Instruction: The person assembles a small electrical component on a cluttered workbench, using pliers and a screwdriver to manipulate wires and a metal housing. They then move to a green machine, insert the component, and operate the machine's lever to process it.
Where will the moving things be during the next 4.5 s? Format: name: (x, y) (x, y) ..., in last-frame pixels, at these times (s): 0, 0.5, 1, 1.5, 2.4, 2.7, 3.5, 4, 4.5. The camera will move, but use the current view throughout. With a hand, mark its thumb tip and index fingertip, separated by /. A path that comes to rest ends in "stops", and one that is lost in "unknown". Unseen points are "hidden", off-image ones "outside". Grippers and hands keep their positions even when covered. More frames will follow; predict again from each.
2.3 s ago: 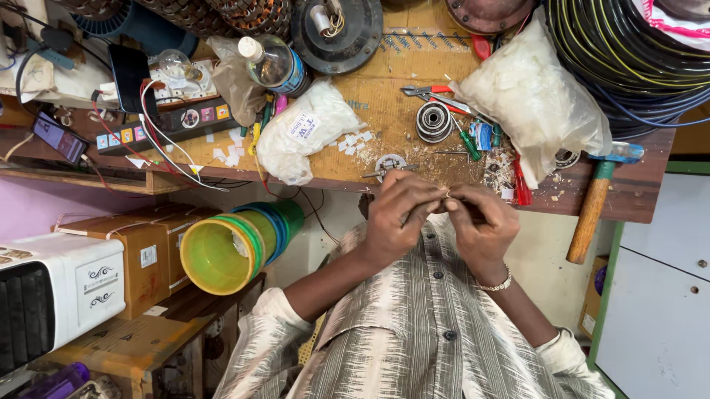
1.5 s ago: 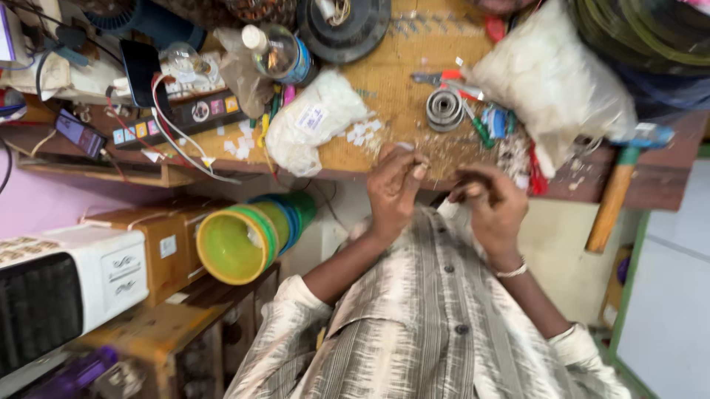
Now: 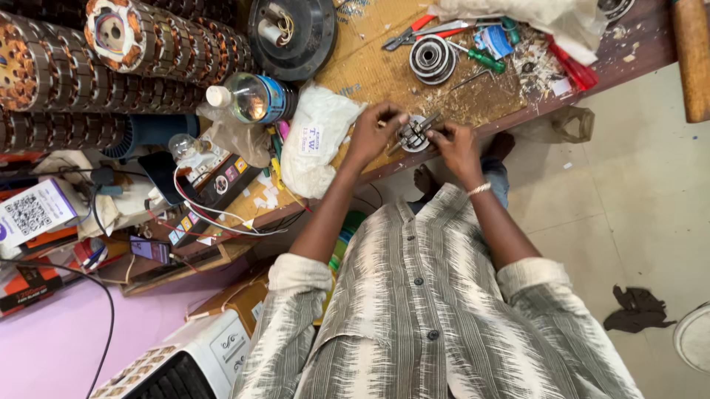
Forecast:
small green-handled screwdriver: (481, 58) (481, 58) (481, 58) (481, 58) (481, 58) (481, 58) (465, 112) (456, 144) (434, 145)
left hand: (406, 118)/(405, 117) (413, 116)/(415, 113) (417, 124)/(415, 123) (419, 122)/(414, 115) (411, 150)/(415, 130) (412, 148)/(415, 128) (412, 148)/(411, 127) (411, 149)/(408, 129) (412, 147)/(403, 128)
right hand: (428, 130)/(429, 129) (453, 112)/(447, 116) (501, 152)/(501, 144) (464, 143)/(468, 146) (427, 149)/(436, 149) (426, 149)/(429, 142) (477, 64)/(467, 44) (450, 151)/(455, 122) (442, 152)/(438, 141)

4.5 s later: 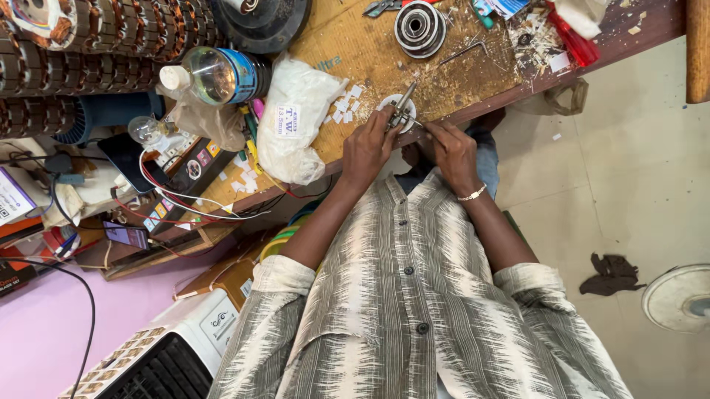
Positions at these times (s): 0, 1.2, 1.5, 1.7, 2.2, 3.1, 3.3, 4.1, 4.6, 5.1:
small green-handled screwdriver: (423, 126) (421, 126) (419, 125) (419, 126) (420, 124) hidden hidden hidden hidden (371, 162)
left hand: (399, 128)/(389, 107) (398, 129)/(388, 108) (398, 129)/(388, 111) (399, 129)/(388, 110) (398, 131)/(391, 110) (394, 133)/(395, 108) (400, 127)/(387, 102) (412, 120)/(397, 103) stops
right hand: (431, 133)/(427, 121) (437, 138)/(426, 122) (437, 136)/(425, 121) (435, 136)/(424, 120) (428, 128)/(419, 117) (432, 106)/(431, 91) (419, 104)/(406, 95) (423, 101)/(414, 97) (461, 55)/(453, 44) (472, 44)/(468, 32)

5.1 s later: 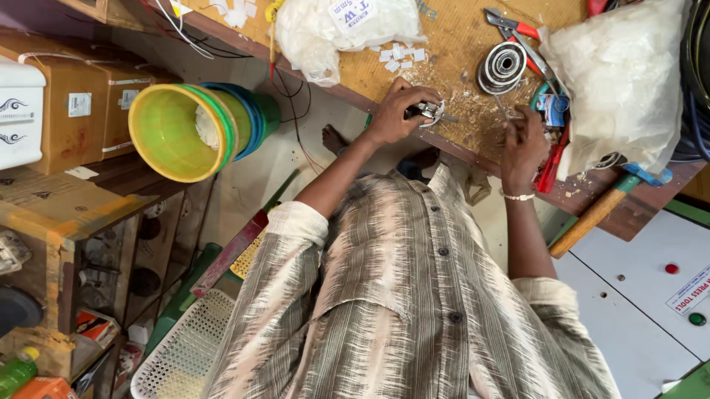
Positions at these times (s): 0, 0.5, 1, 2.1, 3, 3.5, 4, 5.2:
L-shaped hex key: (505, 113) (453, 120) (458, 134) (453, 132) (456, 120) (455, 119) (474, 131) (442, 130)
right hand: (510, 119)/(517, 109) (454, 121)/(455, 116) (470, 138)/(472, 132) (471, 138)/(466, 138) (467, 122)/(466, 113) (464, 115)/(466, 113) (477, 135)/(474, 133) (454, 137)/(451, 133)

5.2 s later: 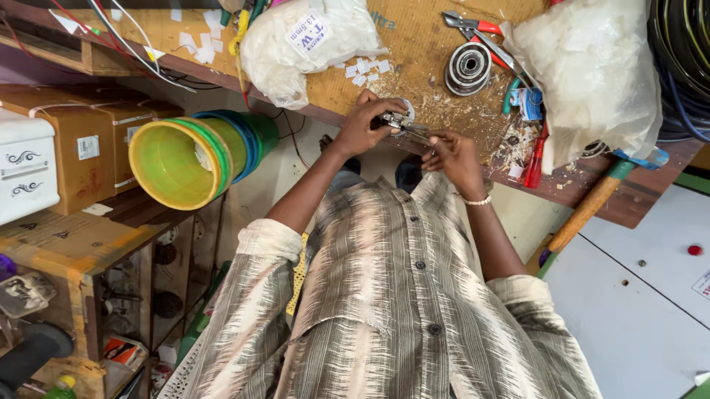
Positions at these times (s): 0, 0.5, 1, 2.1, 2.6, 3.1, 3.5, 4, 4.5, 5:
L-shaped hex key: (419, 134) (425, 133) (457, 139) (426, 122) (425, 119) (428, 145) (417, 132) (421, 131) (421, 136) (424, 138)
left hand: (397, 134)/(402, 111) (398, 132)/(404, 109) (400, 130)/(407, 104) (395, 144)/(409, 108) (397, 135)/(415, 104) (396, 133)/(409, 107) (391, 129)/(408, 110) (394, 130)/(407, 111) (394, 130)/(406, 110) (407, 127)/(424, 107)
right hand: (431, 140)/(428, 136) (436, 142)/(436, 133) (462, 139)/(460, 136) (444, 105)/(433, 117) (435, 124)/(436, 118) (451, 142)/(446, 136) (433, 142)/(431, 135) (433, 137)/(431, 128) (428, 138)/(426, 134) (432, 137)/(426, 144)

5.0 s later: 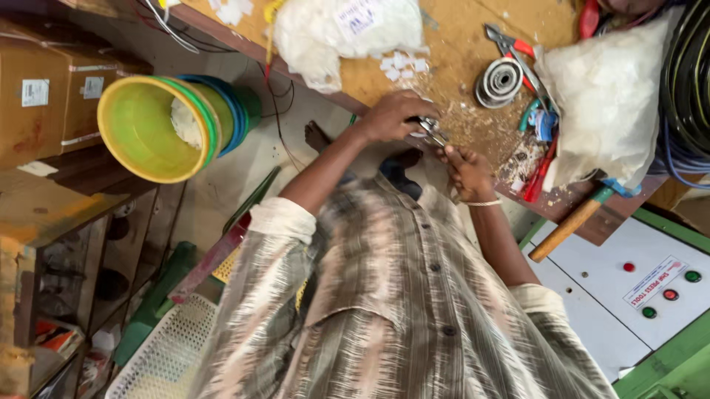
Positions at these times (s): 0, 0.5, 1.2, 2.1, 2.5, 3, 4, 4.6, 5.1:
round metal winding head with triangular plate: (427, 127) (425, 121) (663, 373) outside outside outside outside outside outside
L-shaped hex key: (439, 143) (464, 126) hidden hidden hidden hidden hidden hidden hidden
left hand: (422, 129)/(443, 113) (426, 135)/(447, 104) (548, 251)/(553, 243) outside outside outside outside outside (683, 397)/outside
right hand: (445, 143)/(437, 148) (486, 154)/(480, 145) (599, 332)/(585, 290) outside outside outside outside outside outside

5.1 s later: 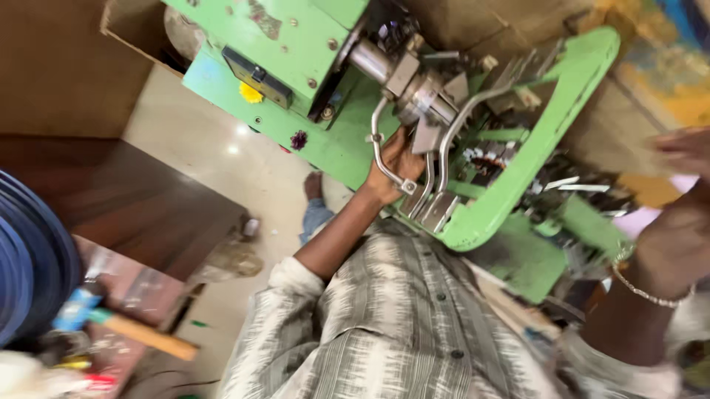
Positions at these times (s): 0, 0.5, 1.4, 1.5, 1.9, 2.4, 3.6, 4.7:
copper-wound fan stator: (488, 162) (479, 153) (491, 154) (491, 153) (495, 148) (486, 143) (496, 149) (486, 148)
left hand: (406, 136)/(424, 122) (438, 146)/(446, 131) (440, 146)/(437, 125) (441, 148)/(438, 123) (454, 141)/(461, 128) (462, 141)/(463, 113) (452, 143)/(455, 120) (446, 137)/(448, 118)
right hand: (666, 195)/(636, 154) (505, 178)/(516, 157) (535, 176)/(536, 151) (525, 179)/(532, 152) (514, 169)/(514, 138) (492, 149)/(517, 121) (498, 147)/(507, 128) (635, 278)/(647, 285)

